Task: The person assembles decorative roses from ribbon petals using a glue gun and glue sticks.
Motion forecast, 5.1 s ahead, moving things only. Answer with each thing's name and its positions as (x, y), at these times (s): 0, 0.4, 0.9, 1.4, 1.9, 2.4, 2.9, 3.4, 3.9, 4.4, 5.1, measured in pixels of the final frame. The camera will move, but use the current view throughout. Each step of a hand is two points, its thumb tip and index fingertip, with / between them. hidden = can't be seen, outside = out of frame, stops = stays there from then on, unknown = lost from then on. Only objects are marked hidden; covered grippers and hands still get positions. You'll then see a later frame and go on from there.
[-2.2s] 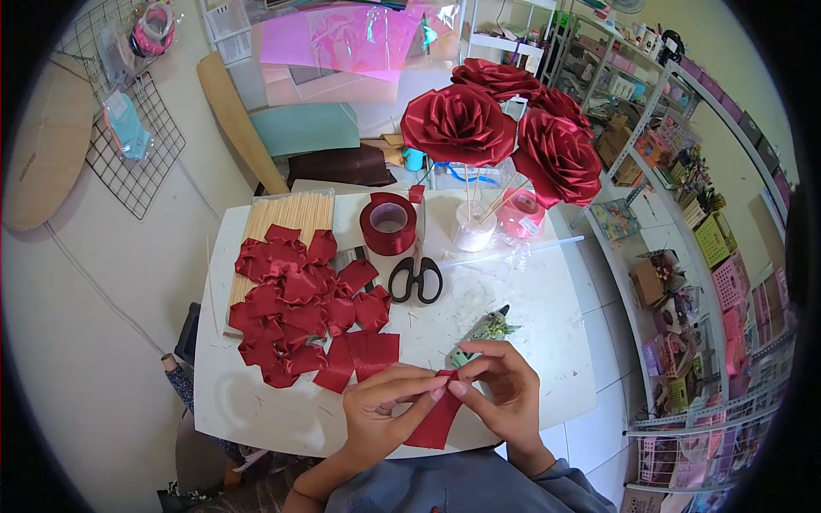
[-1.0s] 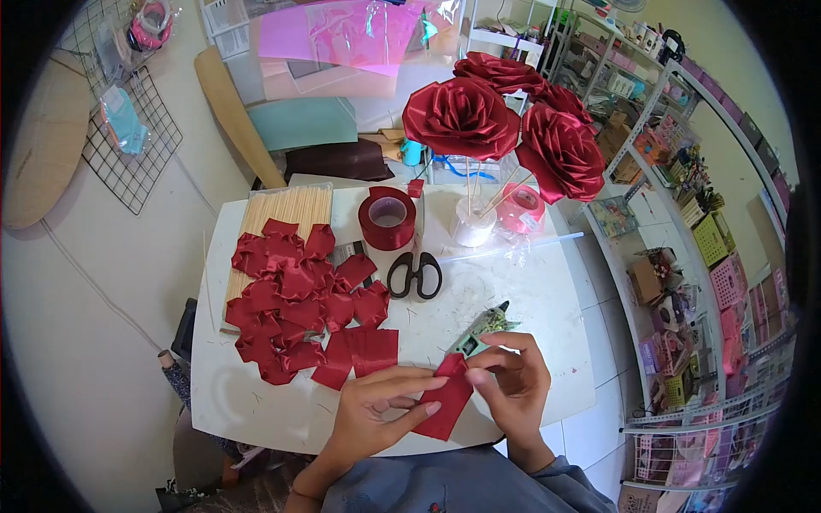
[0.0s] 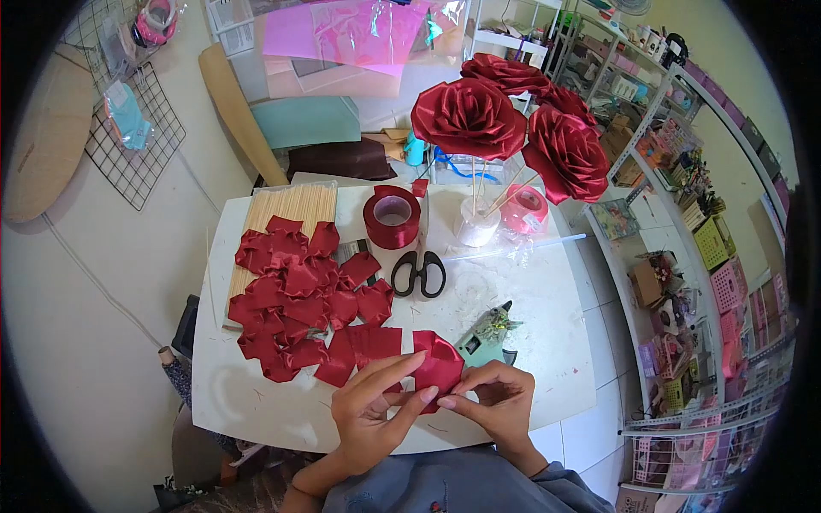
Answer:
mint green glue gun: (484, 341) (484, 341) (484, 341) (484, 341) (484, 341) (484, 341) (484, 341) (487, 347) (492, 383) (471, 384) (482, 375)
red satin ribbon petal: (437, 368) (438, 366) (431, 370) (413, 363) (419, 385) (421, 386) (435, 396) (419, 366) (408, 355) stops
right hand: (443, 403)/(454, 388) (446, 396)/(469, 376) (442, 405)/(470, 366) (480, 377)/(456, 399) (443, 391)/(447, 407) (447, 389)/(457, 404) (459, 388)/(463, 390) (483, 380)/(514, 351) (464, 408)/(463, 382) (443, 408)/(452, 391) (454, 398)/(462, 384)

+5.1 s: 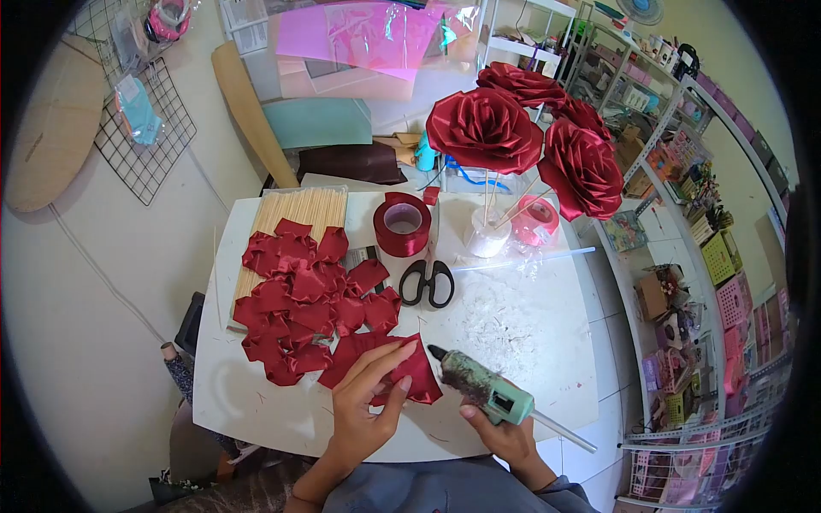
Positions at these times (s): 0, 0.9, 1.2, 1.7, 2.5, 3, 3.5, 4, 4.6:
mint green glue gun: (488, 390) (486, 392) (500, 358) (484, 359) stops
red satin ribbon petal: (413, 372) (401, 367) (395, 371) (429, 390) (442, 407) stops
left hand: (404, 380)/(409, 347) (391, 370)/(383, 334) (386, 375)/(368, 330) (421, 402)/(424, 353) (438, 427)/(443, 384) (439, 429)/(443, 383) (442, 433)/(448, 379) (439, 429)/(440, 374) (437, 429)/(435, 368)
right hand: (457, 410)/(466, 396) (462, 410)/(475, 402) (491, 383)/(512, 366) (462, 433)/(454, 429) (450, 445)/(463, 425) (451, 429)/(480, 382) (450, 426)/(483, 386) (451, 436)/(474, 389) (446, 428)/(449, 421)

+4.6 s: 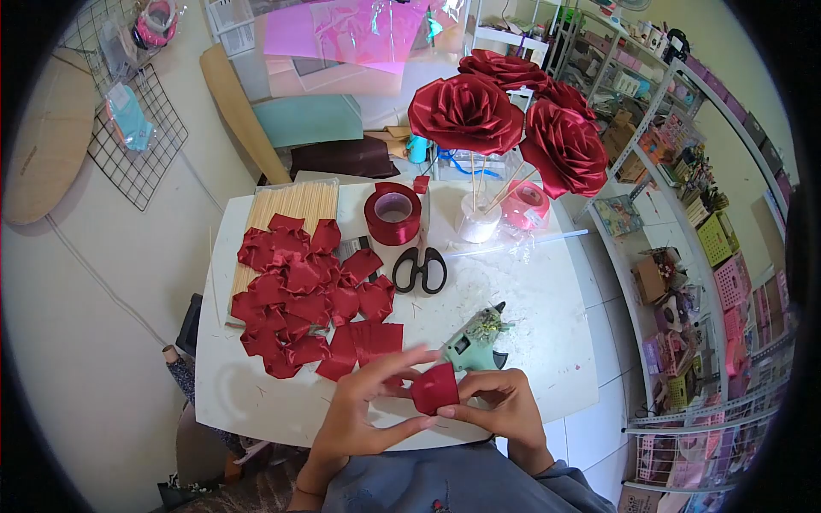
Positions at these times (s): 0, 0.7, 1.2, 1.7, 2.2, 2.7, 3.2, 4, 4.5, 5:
mint green glue gun: (475, 344) (475, 344) (475, 344) (475, 344) (475, 344) (475, 344) (475, 344) (475, 344) (471, 350) (522, 359)
red satin ribbon petal: (434, 389) (431, 402) (428, 408) (432, 414) (432, 400) (433, 401) (434, 402) (436, 375) (301, 278) (302, 279)
red satin ribbon petal: (380, 340) (380, 340) (380, 340) (380, 340) (380, 340) (380, 340) (380, 340) (380, 340) (380, 340) (372, 355)
left hand: (433, 413)/(428, 351) (417, 388)/(426, 373) (418, 391)/(425, 375) (423, 400)/(420, 363) (430, 404)/(418, 358) (427, 403)/(413, 357) (426, 403)/(413, 357) (416, 393)/(394, 351) (296, 301)/(281, 274) (390, 358)/(357, 350)
right hand: (443, 412)/(446, 405) (452, 385)/(442, 366) (439, 388)/(434, 375) (440, 389)/(435, 377) (449, 382)/(449, 369) (485, 362)/(451, 367) (482, 365)/(474, 362) (472, 383)/(465, 367) (469, 384)/(501, 354) (508, 386)/(506, 352)

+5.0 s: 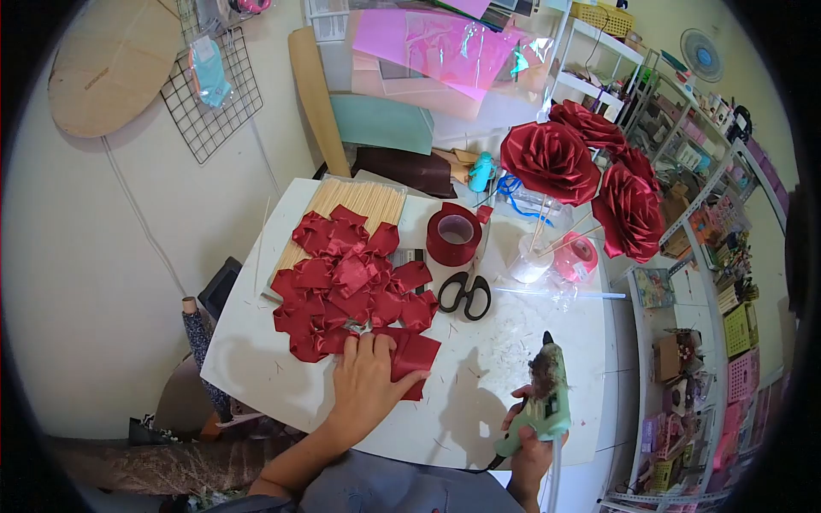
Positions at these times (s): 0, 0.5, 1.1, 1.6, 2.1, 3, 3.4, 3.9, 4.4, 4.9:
mint green glue gun: (546, 398) (533, 402) (511, 406) (509, 405) (521, 401) (474, 418) (516, 385) (492, 366) stops
red satin ribbon petal: (410, 362) (416, 360) (449, 374) (447, 379) (439, 373) (421, 352) (414, 353) (433, 379) (442, 406) (440, 409)
left hand: (417, 370)/(388, 354) (409, 358)/(395, 328) (442, 384)/(429, 347) (440, 389)/(431, 357) (436, 378)/(427, 353) (408, 355)/(403, 341) (398, 347)/(387, 338) (418, 365)/(406, 370) (437, 386)/(429, 392) (432, 385)/(439, 389)
right hand: (523, 421)/(528, 390) (495, 420)/(498, 401) (474, 422)/(482, 403) (470, 422)/(479, 406) (482, 417)/(488, 405) (440, 438)/(456, 429) (482, 410)/(508, 398) (507, 406)/(532, 385) (466, 404)/(477, 389) (469, 409)/(462, 391)

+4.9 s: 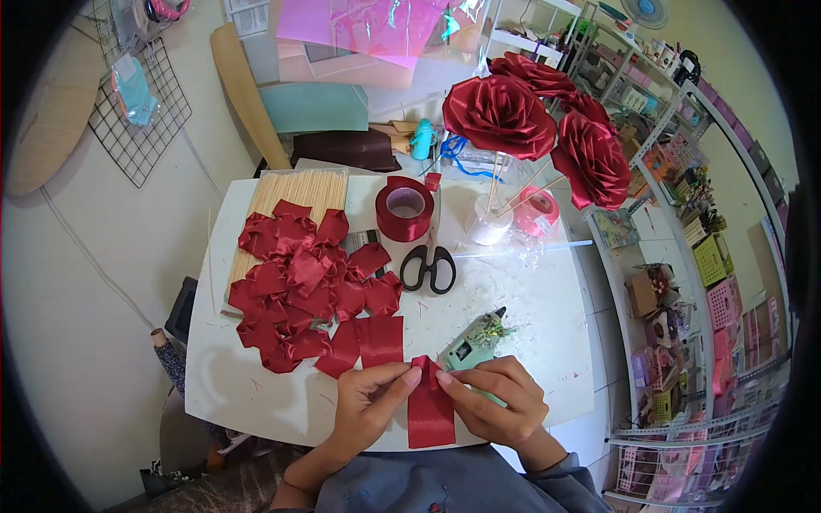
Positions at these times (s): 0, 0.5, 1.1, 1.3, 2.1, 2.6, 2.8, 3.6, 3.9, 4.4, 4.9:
red satin ribbon petal: (430, 403) (427, 409) (424, 408) (422, 412) (427, 403) (430, 401) (434, 395) (433, 394) (425, 379) (424, 375) (426, 369)
left hand: (414, 374)/(423, 376) (413, 377)/(425, 377) (416, 380)/(425, 367) (424, 382)/(428, 350) (425, 401)/(416, 340) (424, 401)/(417, 345) (422, 398)/(413, 342) (420, 395)/(411, 348) (412, 381)/(398, 342) (410, 375)/(389, 342) (410, 374)/(380, 334)
right hand: (458, 390)/(448, 375) (454, 403)/(440, 380) (456, 404)/(473, 343) (443, 394)/(468, 316) (445, 389)/(479, 314) (450, 383)/(476, 315) (454, 382)/(483, 312) (451, 380)/(473, 317) (454, 388)/(475, 326) (439, 414)/(434, 402) (426, 401)/(432, 382)

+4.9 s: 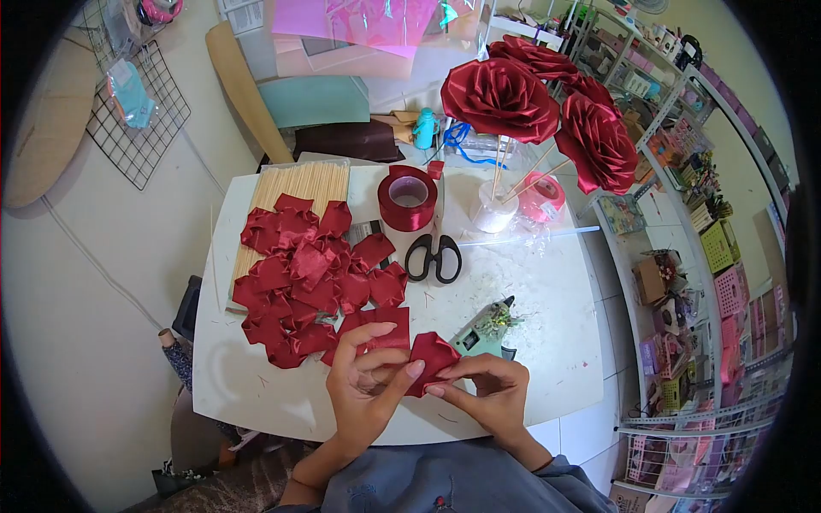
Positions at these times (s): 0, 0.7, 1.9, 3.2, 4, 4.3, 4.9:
mint green glue gun: (485, 335) (485, 335) (485, 335) (485, 335) (485, 335) (484, 344) (492, 380)
red satin ribbon petal: (432, 362) (439, 358) (449, 364) (429, 403) (454, 388) (421, 350) (408, 350)
left hand: (416, 367)/(385, 326) (425, 377)/(382, 325) (437, 383)/(382, 324) (403, 384)/(363, 334) (447, 398)/(439, 347) (422, 366)/(418, 323) (405, 354)/(399, 320)
right hand: (433, 394)/(439, 375) (443, 385)/(469, 363) (449, 377)/(435, 387) (453, 408)/(448, 412) (477, 379)/(486, 350) (481, 386)/(517, 347) (466, 408)/(467, 383)

